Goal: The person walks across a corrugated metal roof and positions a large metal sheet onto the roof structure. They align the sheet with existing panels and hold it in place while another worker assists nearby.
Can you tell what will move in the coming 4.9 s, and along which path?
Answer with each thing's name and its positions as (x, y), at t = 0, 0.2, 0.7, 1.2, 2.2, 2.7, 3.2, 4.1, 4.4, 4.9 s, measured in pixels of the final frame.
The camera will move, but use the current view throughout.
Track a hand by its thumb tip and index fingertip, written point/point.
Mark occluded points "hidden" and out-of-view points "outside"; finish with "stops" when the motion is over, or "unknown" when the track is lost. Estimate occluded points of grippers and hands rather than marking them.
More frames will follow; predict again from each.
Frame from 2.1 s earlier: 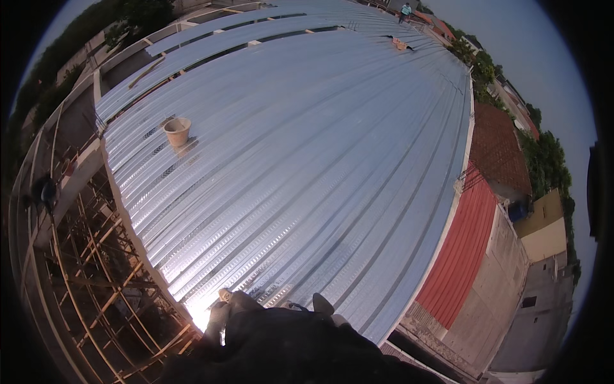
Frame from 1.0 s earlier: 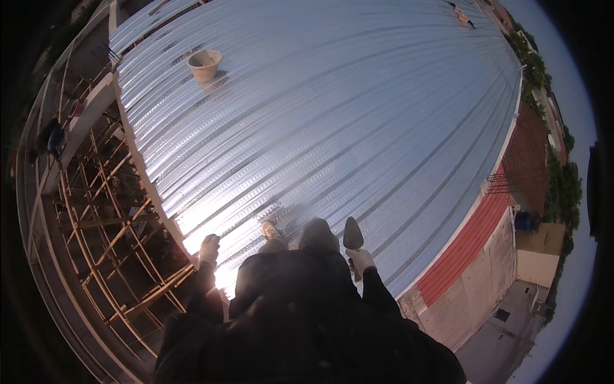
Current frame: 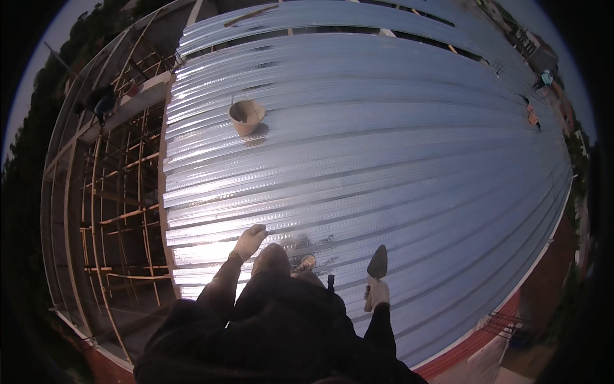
pointed masonry trowel: (377, 266) (367, 280) (368, 253) (372, 182) (351, 76) (349, 99) (336, 52) (364, 82) (369, 81) (407, 79)
left hand: (265, 233)/(263, 228) (255, 245)/(255, 245) (259, 225)/(260, 229) (260, 158)/(261, 162) (275, 135)/(276, 140) (238, 100)/(239, 105) (250, 73)/(251, 71) (295, 34)/(295, 37) (312, 42)/(311, 43) (363, 30)/(363, 32)
right hand: (370, 278)/(369, 283) (360, 288)/(361, 294) (362, 264)/(363, 269) (370, 191)/(369, 198) (352, 83)/(355, 87) (347, 102)/(351, 109) (334, 55)/(336, 60) (354, 78)/(353, 81) (365, 78)/(366, 83) (398, 74)/(396, 76)

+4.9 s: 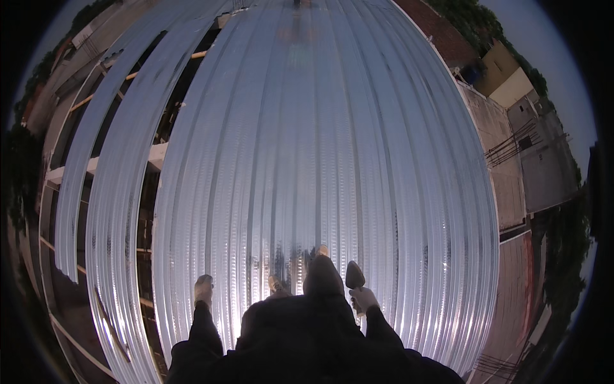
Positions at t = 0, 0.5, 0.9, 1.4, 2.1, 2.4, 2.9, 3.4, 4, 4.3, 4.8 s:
pointed masonry trowel: (355, 278) (379, 235) (394, 159) (355, 100) (311, 48) (291, 28) (296, 29) (301, 11) outside outside outside
left hand: (209, 280)/(210, 278) (266, 249)/(265, 249) (264, 186)/(265, 187) (254, 143)/(254, 146) (248, 86)/(248, 88) (251, 69)/(251, 70) (231, 35)/(231, 38) (238, 22)/(238, 25) (259, 13)/(260, 15) (249, 2)/(249, 4) outside
right hand: (348, 292)/(350, 295) (376, 243)/(377, 246) (388, 168)/(389, 172) (351, 146)/(354, 150) (312, 52)/(315, 54) (293, 31)/(297, 33) (292, 32)/(293, 33) (300, 29)/(302, 31) outside outside outside

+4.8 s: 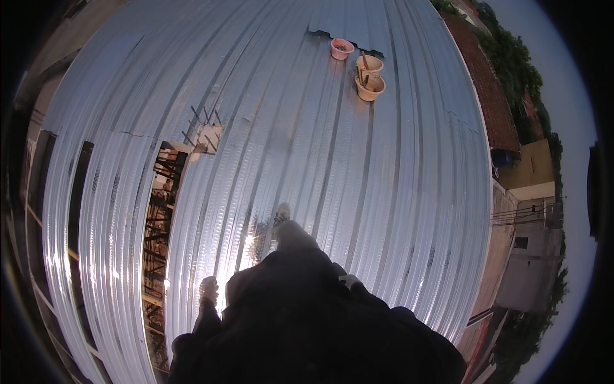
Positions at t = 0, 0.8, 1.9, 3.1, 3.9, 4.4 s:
pointed masonry trowel: (339, 271) (302, 110) (352, 47) (350, 27) hidden hidden
left hand: (213, 277)/(216, 277) (199, 167)/(201, 170) (205, 37)/(201, 45) (207, 67)/(208, 73) (199, 87)/(202, 91) (201, 64)/(203, 67)
right hand: (338, 283)/(338, 277) (306, 111)/(311, 120) (354, 49)/(350, 52) (311, 26)/(309, 30) (216, 18)/(219, 20) (168, 22)/(172, 21)

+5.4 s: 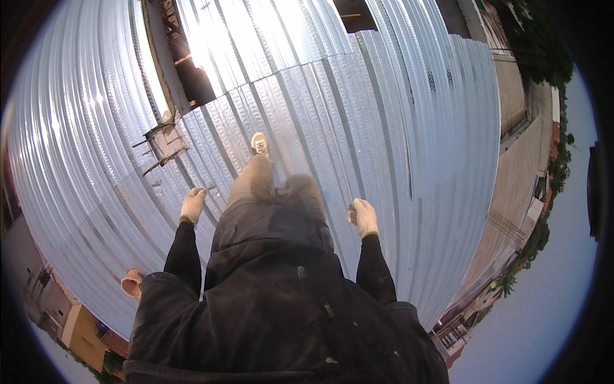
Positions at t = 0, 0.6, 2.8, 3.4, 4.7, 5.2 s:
long corrugated metal sheet: (264, 34) (264, 34) (253, 23) (257, 39) (255, 15) (257, 12)
left hand: (203, 191)/(205, 191) (211, 198)/(212, 197) (197, 84)/(201, 90) (200, 80)/(201, 86) (204, 81)/(200, 82) (202, 80)/(197, 83)
right hand: (356, 200)/(351, 202) (345, 141)/(344, 145) (330, 59)/(326, 59) (334, 54)/(329, 58) (331, 47)/(329, 49) (327, 50)/(327, 51)

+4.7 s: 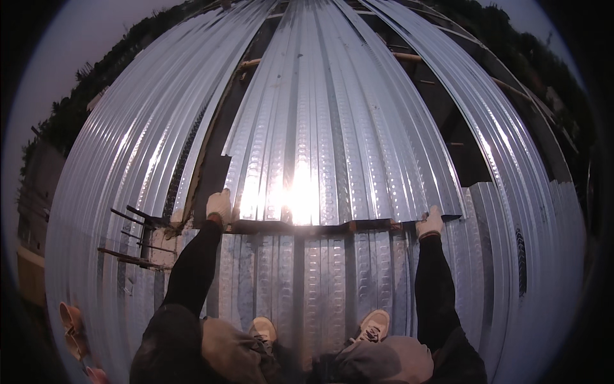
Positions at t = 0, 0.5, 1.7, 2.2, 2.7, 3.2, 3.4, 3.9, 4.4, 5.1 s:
long corrugated metal sheet: (326, 120) (329, 115) (287, 176) (292, 183) (261, 179) (293, 142) (284, 170) (277, 177) (297, 167) (277, 180)
left hand: (227, 201)/(223, 200) (224, 197)/(217, 197) (190, 232)/(190, 230) (190, 236)/(187, 237) (194, 227)/(199, 235) (183, 234)/(184, 236) (183, 237)/(182, 240) (181, 238)/(174, 238) (173, 257)/(169, 258) (215, 266)/(224, 263)
right hand: (430, 204)/(426, 207) (421, 209)/(421, 212) (393, 257)/(396, 263) (379, 263)/(381, 267) (381, 270)/(381, 274) (378, 270)/(374, 272) (397, 274)/(393, 276) (420, 243)/(426, 242) (426, 232)/(431, 231) (434, 223)/(437, 226)

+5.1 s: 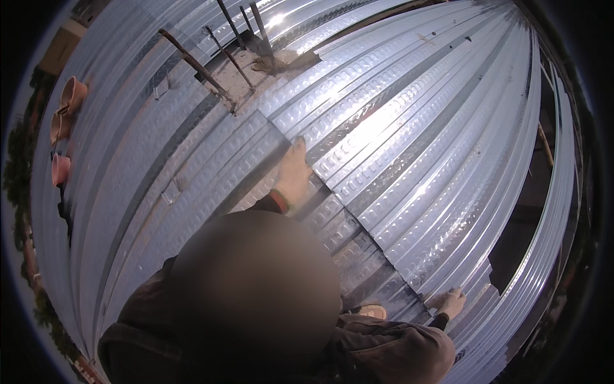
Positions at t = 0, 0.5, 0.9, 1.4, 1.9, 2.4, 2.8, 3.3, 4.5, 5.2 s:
long corrugated metal sheet: (427, 134) (457, 124) (430, 135) (447, 138) (443, 144) (435, 104) stops
left hand: (305, 140)/(311, 145) (294, 137)/(310, 139) (291, 134)/(300, 138) (303, 131)/(302, 134) (305, 153)/(290, 127) (271, 187)/(262, 162) (265, 197)/(258, 168) (300, 187)/(287, 173) (69, 346)/(78, 339) unknown
right hand: (462, 288)/(458, 291) (458, 284)/(454, 293) (460, 287)/(455, 290) (460, 285)/(455, 289) (469, 290)/(463, 292) (545, 273)/(542, 268) (469, 337)/(457, 329) (464, 360)/(451, 352) unknown

